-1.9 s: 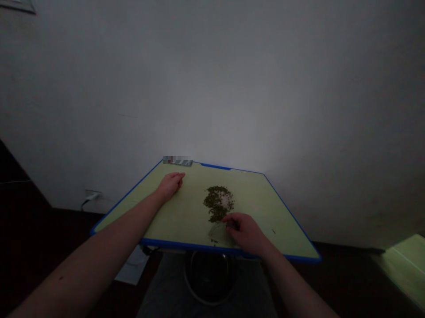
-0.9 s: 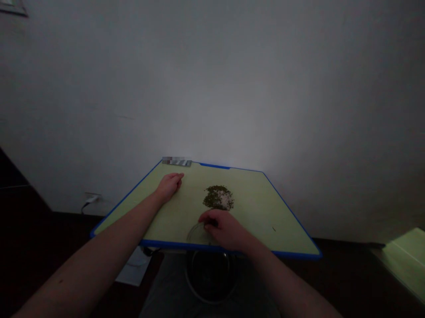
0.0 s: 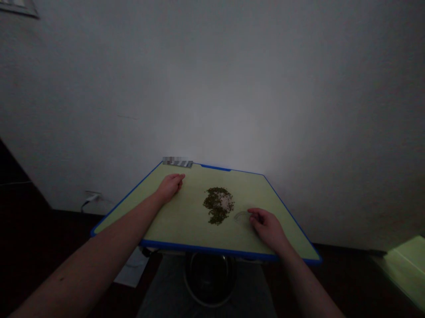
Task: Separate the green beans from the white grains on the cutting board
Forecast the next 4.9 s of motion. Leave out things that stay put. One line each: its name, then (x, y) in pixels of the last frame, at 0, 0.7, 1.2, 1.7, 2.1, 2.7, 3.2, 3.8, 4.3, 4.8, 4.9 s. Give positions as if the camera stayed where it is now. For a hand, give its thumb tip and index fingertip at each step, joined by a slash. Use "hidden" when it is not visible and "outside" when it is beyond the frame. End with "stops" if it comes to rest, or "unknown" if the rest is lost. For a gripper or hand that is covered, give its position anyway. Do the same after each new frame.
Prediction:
clear plastic semicircular scraper: (244, 220) (237, 216) (234, 223) (233, 221) (233, 223) (235, 223) (241, 221) (235, 219) (236, 223) (241, 221) (244, 220)
right hand: (251, 217)/(248, 211) (244, 214)/(239, 208) (242, 219)/(236, 214) (241, 220)/(236, 214) (242, 222)/(237, 216) (244, 220)/(240, 215) (249, 219)/(245, 213) (243, 216)/(239, 210) (245, 220)/(240, 215) (250, 219)/(245, 213) (252, 219)/(248, 213)

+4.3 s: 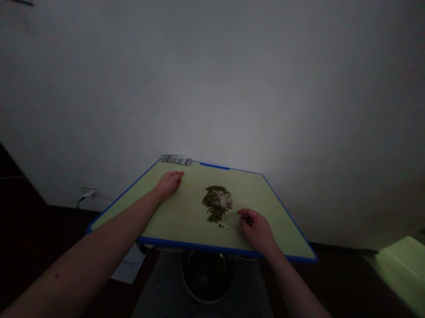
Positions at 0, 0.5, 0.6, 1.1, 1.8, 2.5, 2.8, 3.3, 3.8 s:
clear plastic semicircular scraper: (234, 221) (239, 219) (242, 219) (236, 219) (243, 213) (235, 219) stops
right hand: (243, 219)/(238, 213) (248, 218)/(243, 211) (251, 218)/(247, 212) (245, 217)/(241, 211) (250, 213)/(248, 207) (244, 217)/(239, 211) stops

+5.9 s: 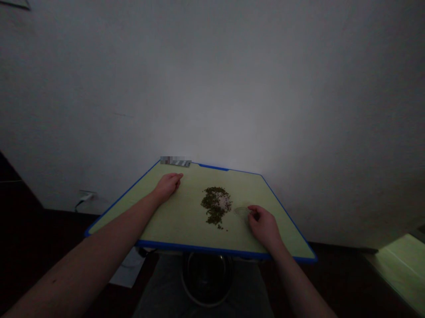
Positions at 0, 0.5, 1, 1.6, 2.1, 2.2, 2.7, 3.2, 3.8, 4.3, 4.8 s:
clear plastic semicircular scraper: (243, 215) (254, 211) (245, 210) (242, 211) (244, 209) (242, 209) (251, 207) (247, 205) (250, 205) (254, 209) (232, 222)
right hand: (251, 214)/(248, 208) (260, 210)/(258, 204) (253, 211)/(249, 204) (249, 211)/(244, 204) (251, 209)/(247, 202) (249, 209)/(245, 202) (257, 207)/(255, 201) (252, 204)/(250, 199) (256, 205)/(253, 199) (261, 209)/(259, 203) (242, 221)/(237, 215)

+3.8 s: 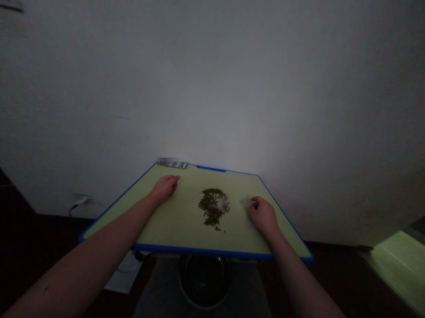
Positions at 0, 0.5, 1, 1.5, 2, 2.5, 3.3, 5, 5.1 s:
clear plastic semicircular scraper: (247, 206) (251, 209) (230, 223) (227, 224) (229, 232) (228, 245) (218, 218) (227, 243) (227, 245)
right hand: (253, 206)/(250, 200) (258, 209)/(256, 204) (239, 222)/(235, 216) (236, 222)/(231, 217) (239, 230)/(233, 224) (237, 241)/(231, 233) (227, 218)/(220, 210) (237, 239)/(228, 232) (237, 239)/(229, 232)

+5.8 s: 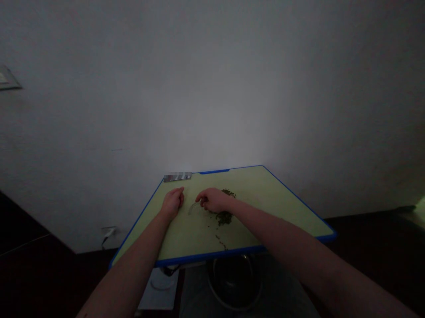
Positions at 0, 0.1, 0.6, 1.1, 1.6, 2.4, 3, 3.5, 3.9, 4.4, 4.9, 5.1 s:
clear plastic semicircular scraper: (197, 210) (197, 214) (201, 237) (216, 239) (228, 239) (228, 236) (231, 221) (236, 221) (228, 218) (233, 226) (234, 227) (240, 224)
right hand: (206, 206)/(196, 204) (206, 209)/(196, 207) (208, 226)/(195, 228) (223, 230)/(211, 230) (237, 233)/(226, 229) (237, 230)/(225, 227) (239, 217)/(232, 213) (243, 219)/(236, 213) (237, 216)/(230, 211) (242, 223)/(234, 217) (242, 223)/(234, 217) (250, 222)/(243, 216)

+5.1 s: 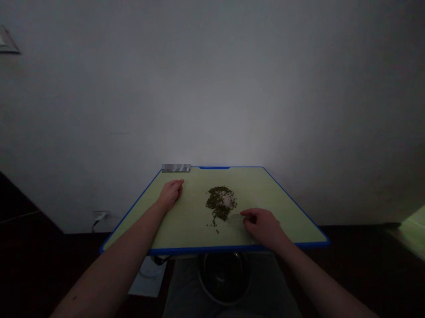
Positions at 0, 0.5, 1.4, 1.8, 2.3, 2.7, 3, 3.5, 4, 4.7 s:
clear plastic semicircular scraper: (237, 222) (228, 227) (242, 220) (262, 202) (214, 212) (202, 211) (202, 212) (200, 216) (202, 217) (207, 220)
right hand: (248, 221)/(241, 214) (239, 225)/(231, 215) (253, 221)/(245, 213) (272, 204)/(265, 197) (225, 210)/(215, 204) (212, 206)/(202, 204) (211, 207)/(202, 205) (210, 210)/(200, 208) (211, 211)/(201, 209) (216, 215)/(206, 212)

